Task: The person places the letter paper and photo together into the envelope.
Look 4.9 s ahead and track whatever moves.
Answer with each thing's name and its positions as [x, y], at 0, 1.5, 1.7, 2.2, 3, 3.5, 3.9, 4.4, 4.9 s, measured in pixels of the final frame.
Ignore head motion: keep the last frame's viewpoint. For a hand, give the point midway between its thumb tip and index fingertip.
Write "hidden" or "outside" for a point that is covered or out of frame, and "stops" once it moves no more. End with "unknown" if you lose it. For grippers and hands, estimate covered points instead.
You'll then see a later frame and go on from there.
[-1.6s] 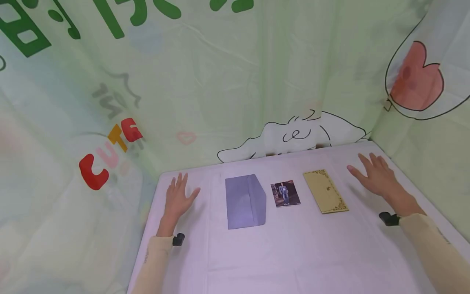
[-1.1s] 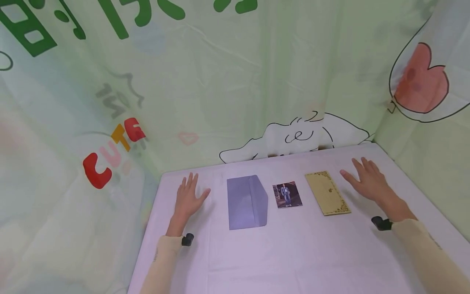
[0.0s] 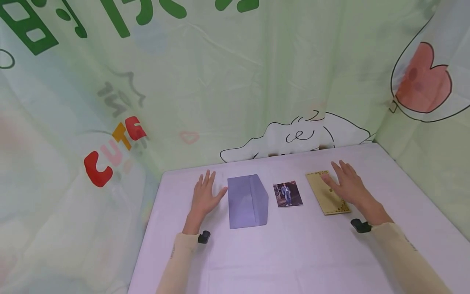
left hand: [231, 180] [249, 185] [251, 187] [258, 193] [266, 195] [264, 194] [263, 195] [258, 203] [259, 203]

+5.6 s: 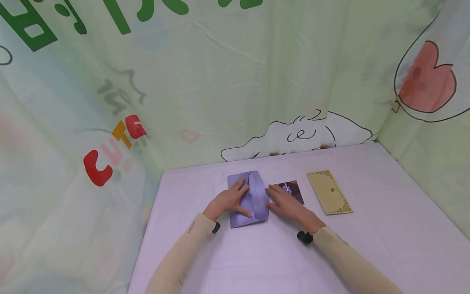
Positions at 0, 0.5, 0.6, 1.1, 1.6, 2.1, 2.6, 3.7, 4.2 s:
small photo: [289, 192] [289, 192] [289, 192] [289, 192] [289, 194] [289, 193] [290, 193] [280, 190] [275, 192]
right hand: [277, 196] [284, 194] [286, 193] [298, 188] [304, 185] [305, 183] [309, 179] [299, 177] [295, 178]

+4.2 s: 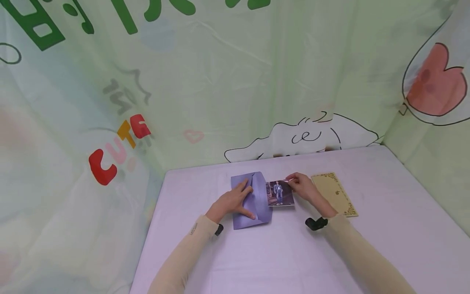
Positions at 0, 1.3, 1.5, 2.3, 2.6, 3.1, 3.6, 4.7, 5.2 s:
small photo: [279, 194] [269, 196] [267, 197] [262, 198] [261, 198] [259, 200] [257, 201] [254, 203] hidden
right hand: [299, 180] [286, 181] [285, 182] [278, 184] [276, 185] [271, 185] [268, 188] stops

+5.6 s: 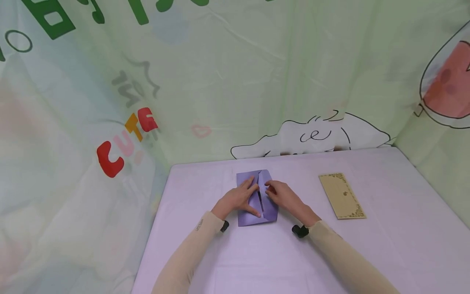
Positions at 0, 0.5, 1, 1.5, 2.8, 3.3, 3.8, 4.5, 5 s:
tan folded letter paper: [342, 196] [342, 196] [342, 196] [342, 196] [343, 197] [344, 196] [338, 195] [324, 194] [316, 193]
right hand: [277, 188] [293, 190] [319, 190] [349, 190] [364, 187] [365, 187] [360, 185] [344, 185] [336, 183]

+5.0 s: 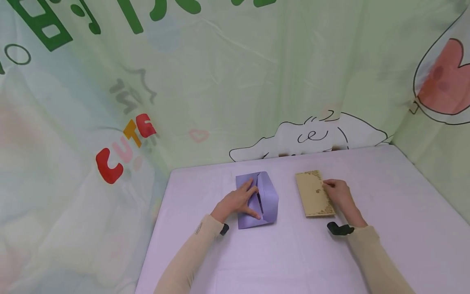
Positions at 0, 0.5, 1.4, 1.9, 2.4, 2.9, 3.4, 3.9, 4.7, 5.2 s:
tan folded letter paper: [315, 194] [305, 194] [289, 193] [282, 193] [275, 194] [270, 195] [266, 196] [264, 197] [260, 198] hidden
right hand: [334, 183] [324, 184] [308, 181] [301, 181] [295, 182] [287, 184] [280, 186] [275, 187] [270, 189] [278, 192]

